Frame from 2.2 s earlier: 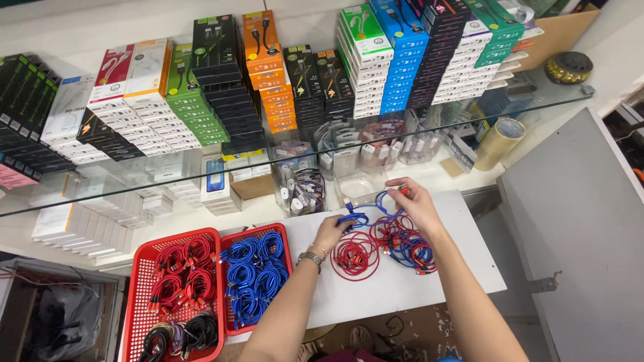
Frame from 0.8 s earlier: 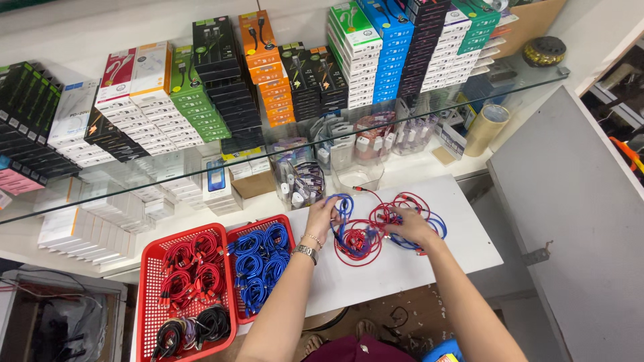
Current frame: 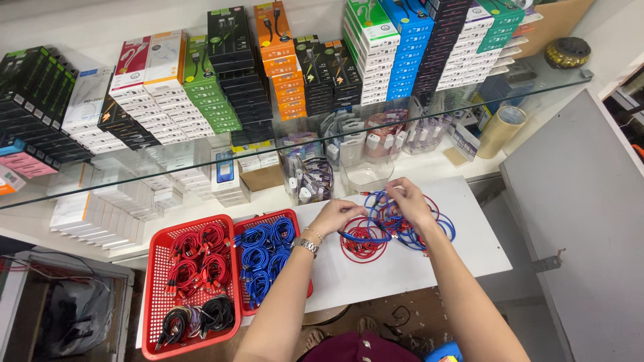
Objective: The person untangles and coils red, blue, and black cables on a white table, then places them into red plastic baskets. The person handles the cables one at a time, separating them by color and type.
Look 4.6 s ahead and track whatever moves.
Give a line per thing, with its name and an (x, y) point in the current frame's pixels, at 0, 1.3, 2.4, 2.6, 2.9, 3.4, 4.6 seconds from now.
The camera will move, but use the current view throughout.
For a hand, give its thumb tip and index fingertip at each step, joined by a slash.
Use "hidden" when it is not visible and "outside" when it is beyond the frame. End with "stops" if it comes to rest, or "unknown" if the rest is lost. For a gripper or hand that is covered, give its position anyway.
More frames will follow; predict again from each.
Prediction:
blue braided charging cable: (376, 216) (361, 208) (358, 197) (362, 201) (373, 203) (354, 211) (368, 200)
left hand: (363, 210)/(364, 217) (342, 186)/(333, 198) (365, 196)/(362, 198) (358, 192)/(352, 192) (379, 209)/(370, 214) (350, 185)/(350, 187) (368, 206)/(375, 212)
right hand: (387, 190)/(387, 188) (398, 196)/(403, 190) (374, 200)/(368, 196) (383, 205)/(377, 211) (384, 201)/(386, 201) (365, 212)/(358, 199) (381, 191)/(377, 198)

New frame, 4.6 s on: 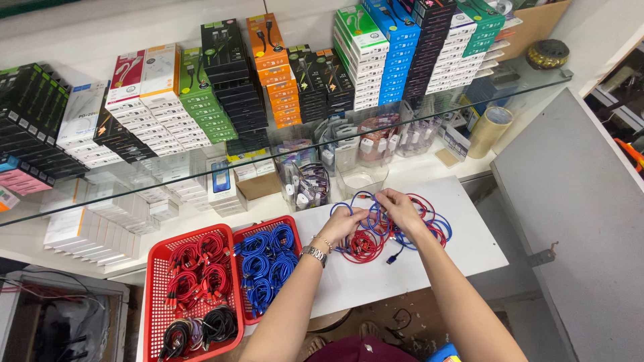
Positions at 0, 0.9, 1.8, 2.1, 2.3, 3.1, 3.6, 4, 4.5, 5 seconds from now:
blue braided charging cable: (364, 205) (365, 197) (373, 213) (357, 203) (351, 202) (346, 209) (368, 201) (368, 211) (369, 187) (340, 205)
left hand: (365, 211)/(371, 217) (360, 208)/(363, 214) (357, 207)/(355, 215) (354, 182)/(358, 195) (323, 165)/(331, 182) (326, 173)/(339, 180) (343, 186)/(343, 203) (341, 193)/(345, 207) (350, 203)/(348, 220) (334, 170)/(344, 171)
right hand: (377, 195)/(373, 203) (384, 184)/(376, 194) (396, 203)/(390, 216) (368, 212)/(365, 228) (381, 229)/(380, 226) (431, 256)/(421, 242) (396, 212)/(387, 221) (393, 226)/(394, 222) (416, 163)/(408, 170) (346, 246)/(346, 259)

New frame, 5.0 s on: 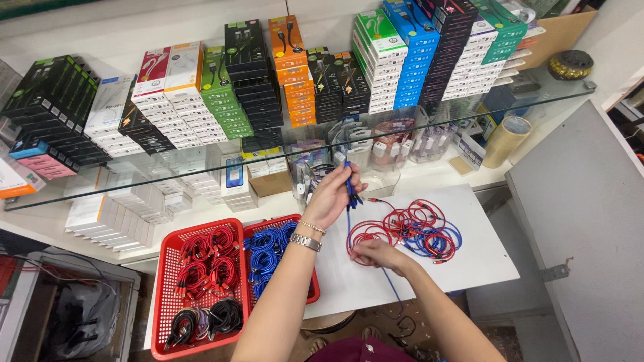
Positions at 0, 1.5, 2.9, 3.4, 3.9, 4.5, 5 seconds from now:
blue braided charging cable: (350, 206) (386, 214) (376, 214) (354, 211) (362, 195) (362, 219) (372, 213)
left hand: (346, 170)/(356, 172) (383, 193)/(391, 203) (371, 202)/(378, 213) (369, 212)/(360, 217) (357, 178)/(366, 187) (368, 205)/(367, 215) (379, 204)/(373, 198)
right hand: (354, 247)/(354, 260) (396, 216)/(391, 217) (405, 200)/(399, 205) (374, 229)/(369, 234) (367, 219)/(359, 220) (371, 218)/(378, 204) (383, 210)/(381, 209)

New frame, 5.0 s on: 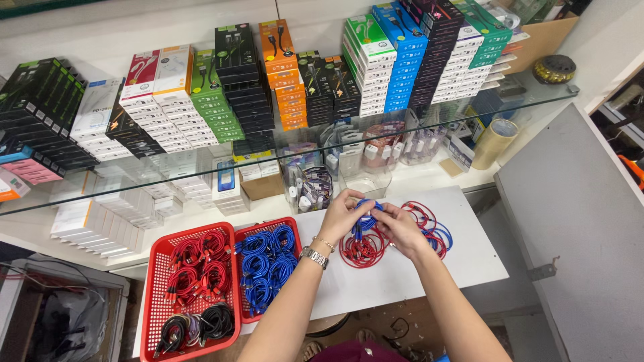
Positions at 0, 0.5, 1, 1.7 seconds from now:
blue braided charging cable: (364, 215) (364, 214) (360, 213) (340, 218)
left hand: (371, 206)/(365, 200) (359, 215)/(357, 204) (357, 213)/(356, 195) (337, 216)/(335, 206)
right hand: (375, 211)/(373, 211) (372, 218)/(373, 205) (364, 215)/(366, 207) (352, 214)/(347, 206)

